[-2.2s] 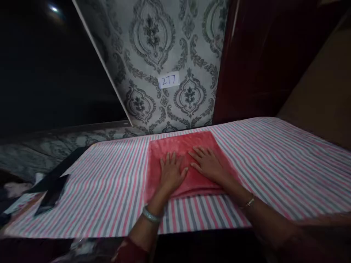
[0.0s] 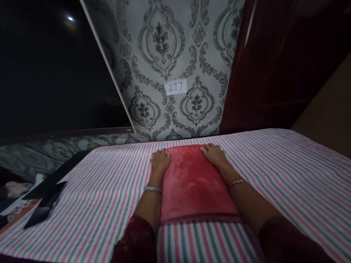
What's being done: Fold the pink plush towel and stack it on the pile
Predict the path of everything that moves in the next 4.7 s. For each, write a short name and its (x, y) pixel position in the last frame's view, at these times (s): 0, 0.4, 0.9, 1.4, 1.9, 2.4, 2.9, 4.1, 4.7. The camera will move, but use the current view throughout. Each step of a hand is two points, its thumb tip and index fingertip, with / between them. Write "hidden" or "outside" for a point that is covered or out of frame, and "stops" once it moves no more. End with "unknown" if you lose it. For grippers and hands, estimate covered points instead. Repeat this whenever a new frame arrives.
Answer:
pink plush towel: (190, 181) (192, 182) (190, 181) (191, 178) (192, 179) (186, 163) (185, 169) (188, 179) (187, 178)
left hand: (170, 153)/(165, 151) (163, 152)/(159, 150) (156, 152)/(153, 151) (153, 161)/(150, 159) (162, 177)/(150, 164) (151, 162)/(140, 149) (152, 177)/(147, 169) (205, 167)/(201, 153) (201, 166)/(198, 153)
right hand: (201, 148)/(203, 147) (202, 147)/(203, 147) (206, 146)/(210, 142) (224, 152)/(223, 149) (224, 166)/(223, 157) (222, 154)/(222, 142) (221, 172)/(219, 162) (220, 154)/(215, 149) (212, 146)/(208, 145)

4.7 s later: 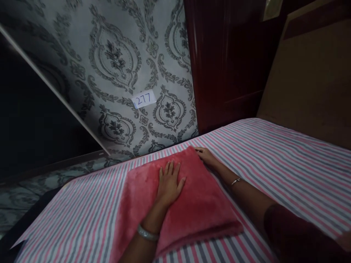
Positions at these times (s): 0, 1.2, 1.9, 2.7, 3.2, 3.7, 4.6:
pink plush towel: (171, 195) (172, 196) (173, 195) (181, 198) (178, 199) (177, 198) (171, 199)
left hand: (183, 177)/(179, 164) (182, 178)/(179, 164) (182, 178)/(179, 164) (145, 168)/(148, 167) (138, 170)/(134, 171) (133, 168)/(130, 172) (129, 192)/(127, 199)

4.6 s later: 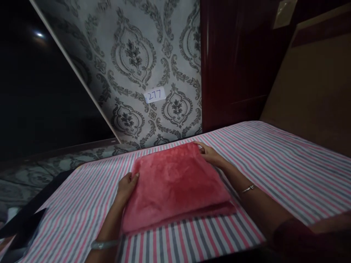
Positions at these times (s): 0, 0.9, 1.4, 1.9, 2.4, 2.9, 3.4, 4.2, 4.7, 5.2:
left hand: (138, 174)/(136, 180) (135, 195)/(135, 198) (134, 216)/(132, 207) (133, 223)/(130, 215) (128, 225)/(131, 217) (128, 224)/(129, 218) (128, 199)/(129, 187) (133, 226)/(130, 205) (130, 160)/(126, 153) (158, 168)/(158, 160)
right hand: (195, 155)/(192, 144) (215, 179)/(211, 161) (223, 197)/(218, 175) (225, 203)/(221, 178) (226, 199)/(221, 181) (227, 200)/(220, 185) (217, 202)/(210, 180) (225, 200)/(213, 185) (198, 138)/(198, 134) (202, 146)/(200, 146)

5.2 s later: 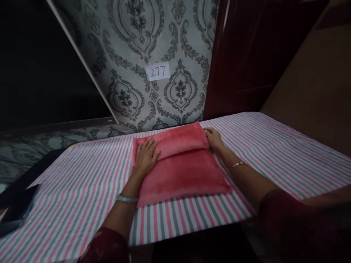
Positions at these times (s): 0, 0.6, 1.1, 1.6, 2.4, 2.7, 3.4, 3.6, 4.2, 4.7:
left hand: (157, 150)/(158, 142) (137, 170)/(133, 175) (138, 170)/(133, 178) (141, 186)/(137, 184) (134, 198)/(134, 190) (135, 199)/(135, 196) (171, 201)/(169, 178) (168, 204)/(168, 185) (157, 135)/(156, 129) (155, 148)/(156, 148)
right hand: (203, 131)/(201, 131) (207, 156)/(204, 154) (209, 156)/(210, 157) (218, 174)/(213, 171) (224, 185)/(228, 187) (222, 183)/(228, 187) (193, 188)/(186, 171) (196, 193)/(189, 176) (198, 190)/(191, 176) (201, 187)/(193, 175)

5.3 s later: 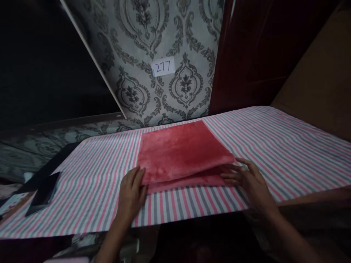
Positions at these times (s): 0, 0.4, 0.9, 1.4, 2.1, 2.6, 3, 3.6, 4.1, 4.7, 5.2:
left hand: (144, 183)/(145, 168) (140, 181)/(138, 165) (138, 175)/(140, 168) (163, 160)/(158, 143) (170, 166)/(163, 150) (171, 141)/(163, 130) (169, 140)/(161, 133) (168, 139)/(161, 132) (184, 168)/(180, 151) (179, 167)/(175, 152) (140, 168)/(131, 163)
right hand: (239, 164)/(234, 158) (221, 163)/(222, 161) (219, 164)/(223, 166) (195, 152)/(193, 136) (187, 161)/(187, 147) (179, 133)/(179, 123) (178, 137)/(181, 129) (180, 136)/(182, 128) (187, 162)/(185, 147) (194, 160)/(191, 148) (215, 156)/(217, 147)

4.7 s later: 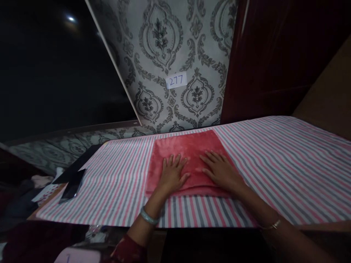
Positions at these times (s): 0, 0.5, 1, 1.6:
pink plush towel: (189, 161) (189, 162) (189, 161) (225, 175)
left hand: (189, 174)/(185, 159) (153, 171)/(144, 166) (155, 168)/(154, 163) (218, 246)/(215, 211)
right hand: (203, 168)/(201, 156) (226, 166)/(228, 157) (225, 161)/(225, 153) (262, 143)/(257, 138)

